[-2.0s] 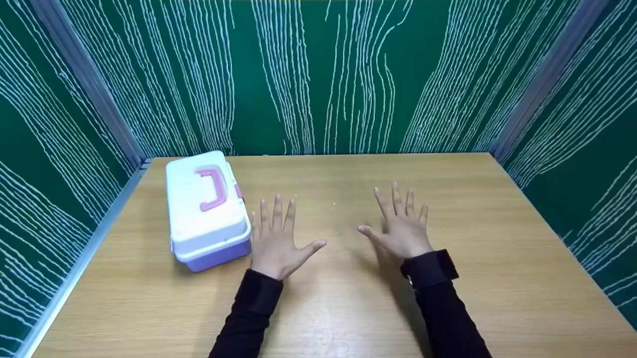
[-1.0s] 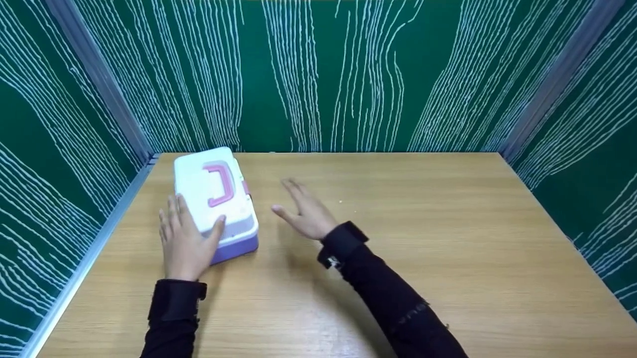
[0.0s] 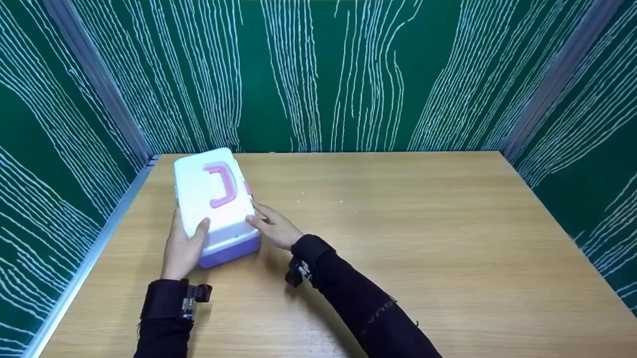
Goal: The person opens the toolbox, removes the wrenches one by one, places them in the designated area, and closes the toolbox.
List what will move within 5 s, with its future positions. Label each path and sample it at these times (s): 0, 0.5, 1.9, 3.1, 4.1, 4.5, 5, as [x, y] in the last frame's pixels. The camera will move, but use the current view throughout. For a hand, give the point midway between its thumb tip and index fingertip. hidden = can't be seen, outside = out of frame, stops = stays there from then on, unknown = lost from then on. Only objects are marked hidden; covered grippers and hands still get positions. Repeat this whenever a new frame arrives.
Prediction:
white and purple toolbox: [216, 208] [234, 208] [308, 215] [348, 230] stops
left hand: [204, 207] [221, 208] [298, 217] [334, 232] [387, 248] stops
right hand: [261, 205] [278, 209] [354, 231] [396, 257] [400, 211] [392, 220] [392, 221]

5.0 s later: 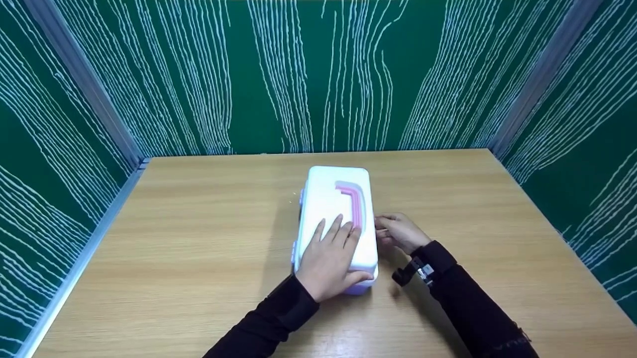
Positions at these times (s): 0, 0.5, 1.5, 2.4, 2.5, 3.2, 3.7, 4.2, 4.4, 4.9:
right hand: [382, 219] [380, 217] [387, 212] [399, 214] [397, 219] [383, 227] [382, 224] [385, 217] stops

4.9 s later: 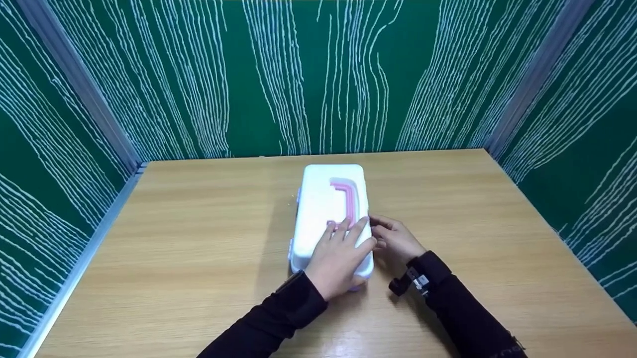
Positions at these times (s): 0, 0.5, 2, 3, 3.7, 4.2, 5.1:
white and purple toolbox: [331, 228] [328, 224] [319, 223] [310, 227] [305, 228] stops
left hand: [381, 259] [374, 239] [280, 210] [228, 221] [233, 244] [237, 250] [226, 189]

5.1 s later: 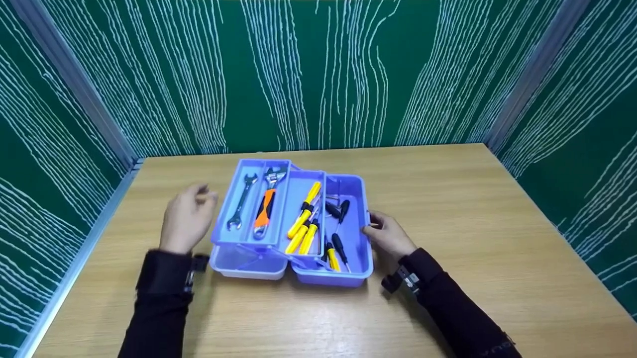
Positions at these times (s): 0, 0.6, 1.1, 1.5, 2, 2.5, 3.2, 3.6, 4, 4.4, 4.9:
silver open-ended wrench: [242, 202] [242, 202] [244, 202] [244, 200] [236, 203] [230, 199] [293, 191] [340, 210] [349, 222] [364, 219] [400, 200]
left hand: [225, 186] [261, 186] [259, 201] [258, 201] [256, 196] [251, 193] [298, 186] [344, 212] [354, 225] [347, 224] [276, 200]
right hand: [374, 219] [375, 218] [375, 218] [375, 219] [375, 219] [374, 219] [374, 198] [352, 206] [357, 216] [370, 208] [404, 192]

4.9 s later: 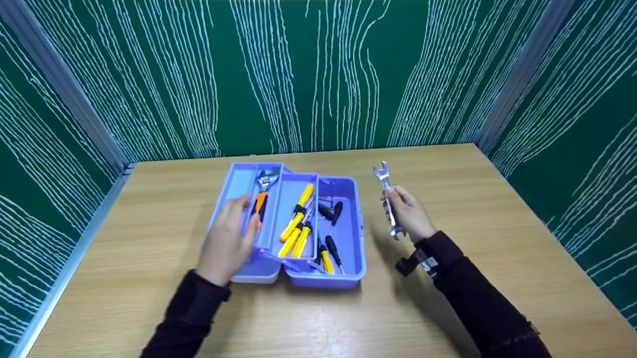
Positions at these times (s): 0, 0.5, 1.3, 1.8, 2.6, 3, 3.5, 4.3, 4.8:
silver open-ended wrench: [389, 200] [405, 203] [403, 219] [402, 220] [397, 224] stops
left hand: [268, 203] [230, 205] [228, 213] [228, 213] [229, 213] [228, 212] [229, 213] [229, 213] [241, 192]
right hand: [396, 192] [408, 191] [409, 212] [410, 216] [411, 231] [412, 231] [389, 205] [367, 215] [367, 216]

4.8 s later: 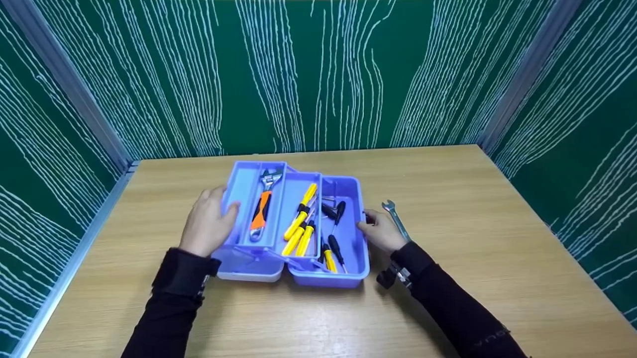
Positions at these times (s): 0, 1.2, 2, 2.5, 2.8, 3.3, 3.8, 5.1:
orange-handled adjustable wrench: [264, 204] [263, 203] [261, 200] [256, 198] [257, 191] [267, 179] [316, 205] [370, 210]
left hand: [245, 191] [281, 208] [281, 201] [278, 192] [276, 189] [284, 171] [330, 204] [331, 214]
right hand: [370, 216] [369, 218] [370, 217] [369, 217] [369, 216] [378, 199] [353, 197] [384, 200]

